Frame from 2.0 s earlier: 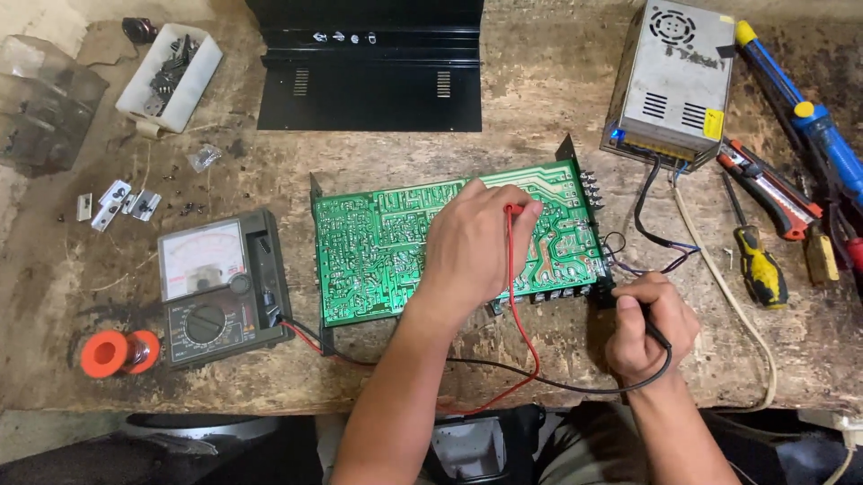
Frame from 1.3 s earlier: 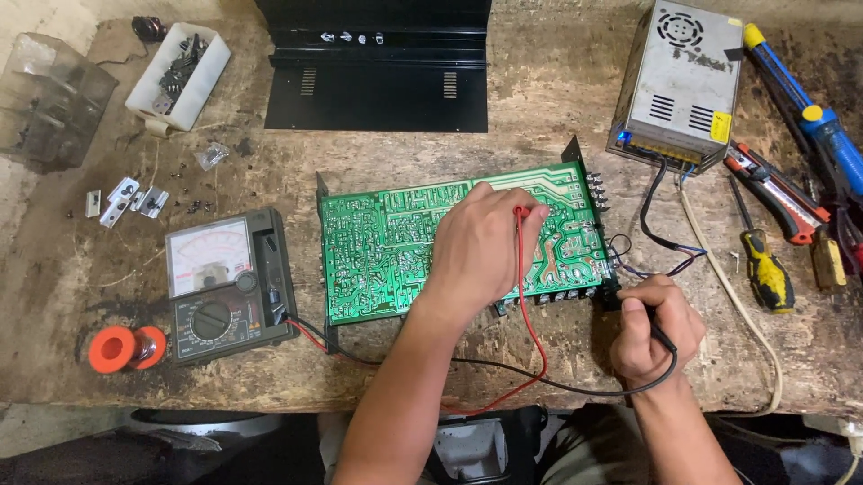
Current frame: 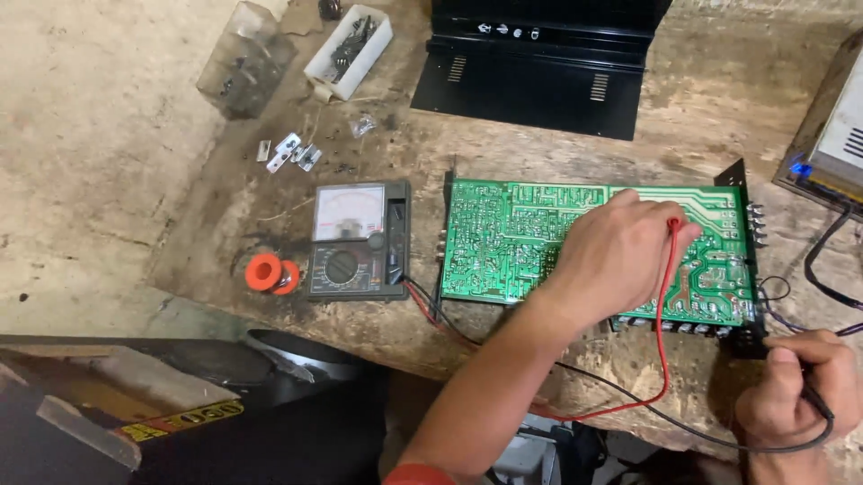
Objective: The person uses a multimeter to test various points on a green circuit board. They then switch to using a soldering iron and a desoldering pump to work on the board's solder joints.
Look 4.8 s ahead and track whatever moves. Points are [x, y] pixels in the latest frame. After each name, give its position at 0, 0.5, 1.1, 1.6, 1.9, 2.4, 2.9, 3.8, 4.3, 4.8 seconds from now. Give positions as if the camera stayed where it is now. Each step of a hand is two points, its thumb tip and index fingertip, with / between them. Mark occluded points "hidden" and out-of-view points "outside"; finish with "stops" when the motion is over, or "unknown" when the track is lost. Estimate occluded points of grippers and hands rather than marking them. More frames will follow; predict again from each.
black multimeter probe: [808, 389] [805, 390] [812, 391] [811, 392] [811, 392] [810, 391] [811, 393] [811, 371] [809, 393] [810, 392]
left hand: [695, 227]/[671, 247] [698, 225]/[675, 247] [697, 218]/[680, 226] [695, 219]/[678, 229] [697, 220]/[676, 229] [696, 221]/[679, 229] [683, 223]/[668, 239] [652, 220]/[651, 251] [687, 222]/[670, 243] [695, 223]/[680, 228]

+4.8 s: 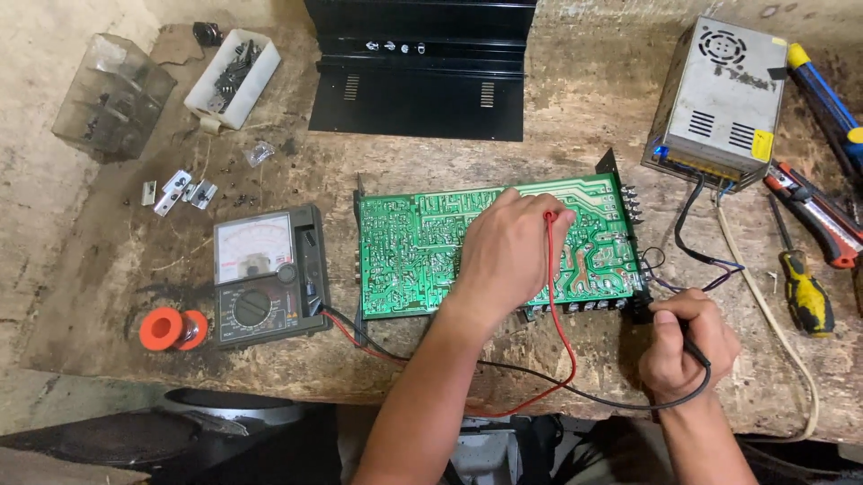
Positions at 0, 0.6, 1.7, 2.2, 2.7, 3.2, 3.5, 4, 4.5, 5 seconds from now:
red multimeter probe: [550, 218] [554, 222] [544, 213] [546, 216] [546, 217] [550, 219] [549, 221] [549, 220] [490, 269] [204, 354]
left hand: [569, 213]/[562, 217] [562, 213]/[558, 231] [567, 207]/[564, 205] [566, 210]/[561, 210] [567, 210]/[561, 214] [567, 212]/[561, 221] [553, 219]/[557, 233] [561, 214]/[558, 225] [512, 281]/[517, 248] [205, 362]/[210, 335]

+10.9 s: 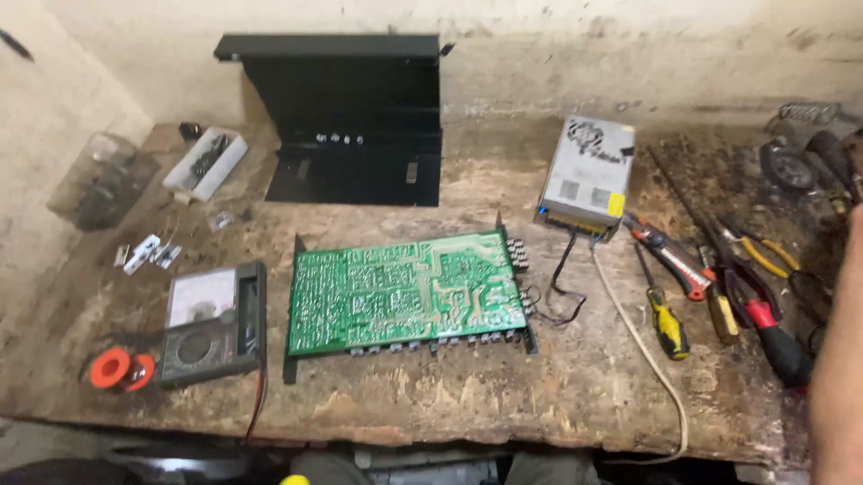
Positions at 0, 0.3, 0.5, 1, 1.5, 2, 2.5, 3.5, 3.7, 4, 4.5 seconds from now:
blue and yellow desoldering pump: hidden [204, 478] [234, 480] outside outside [310, 162] [336, 172] [348, 179] stops
soldering iron with teal and black handle: hidden hidden [701, 314] [550, 325] [572, 337] [531, 317] [523, 306] [494, 318] stops

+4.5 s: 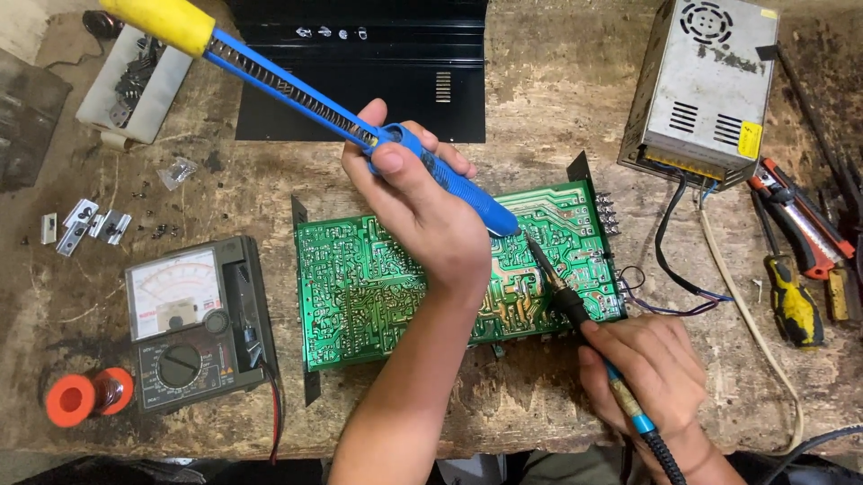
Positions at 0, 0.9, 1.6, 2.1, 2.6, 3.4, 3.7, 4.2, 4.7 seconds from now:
blue and yellow desoldering pump: [365, 137] [369, 138] [371, 149] [633, 435] [607, 405] [542, 327] [311, 98] [351, 126] [357, 129]
soldering iron with teal and black handle: [596, 348] [597, 348] [600, 348] [812, 333] [654, 438] [686, 318] [624, 335] [604, 330] [599, 330]
left hand: [381, 155]/[387, 109] [384, 158]/[390, 111] [395, 158]/[405, 133] outside/[581, 425] outside/[599, 482] [534, 436]/[542, 323] [313, 133]/[331, 60] [365, 163]/[373, 100] [371, 156]/[375, 109]
right hand: [587, 345]/[586, 332] [586, 347]/[584, 334] [594, 349]/[591, 333] outside/[829, 329] outside/[627, 474] [681, 344]/[685, 291] [614, 333]/[613, 316] [601, 339]/[602, 318] [596, 339]/[595, 319]

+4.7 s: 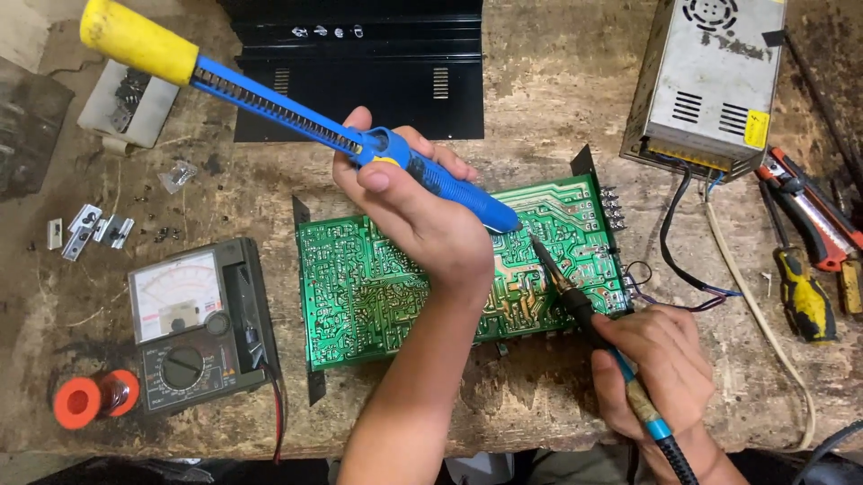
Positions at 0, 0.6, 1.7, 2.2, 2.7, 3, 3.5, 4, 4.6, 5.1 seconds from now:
blue and yellow desoldering pump: [351, 144] [359, 142] [293, 180] outside outside [528, 422] [335, 141] [324, 153] [343, 149] [353, 150]
soldering iron with teal and black handle: [605, 342] [604, 344] [669, 373] outside outside [729, 367] [610, 372] [591, 358] stops
left hand: [364, 172]/[369, 121] [376, 168]/[378, 119] [304, 248]/[333, 147] outside outside outside/[506, 393] [338, 155]/[364, 110] [333, 178]/[353, 127] [357, 165]/[371, 126] [367, 168]/[380, 129]
right hand: [603, 352]/[601, 330] [598, 352]/[596, 330] [674, 386]/[662, 350] outside/[779, 450] outside [736, 407]/[728, 339] [617, 382]/[608, 349] [596, 374]/[591, 346] stops

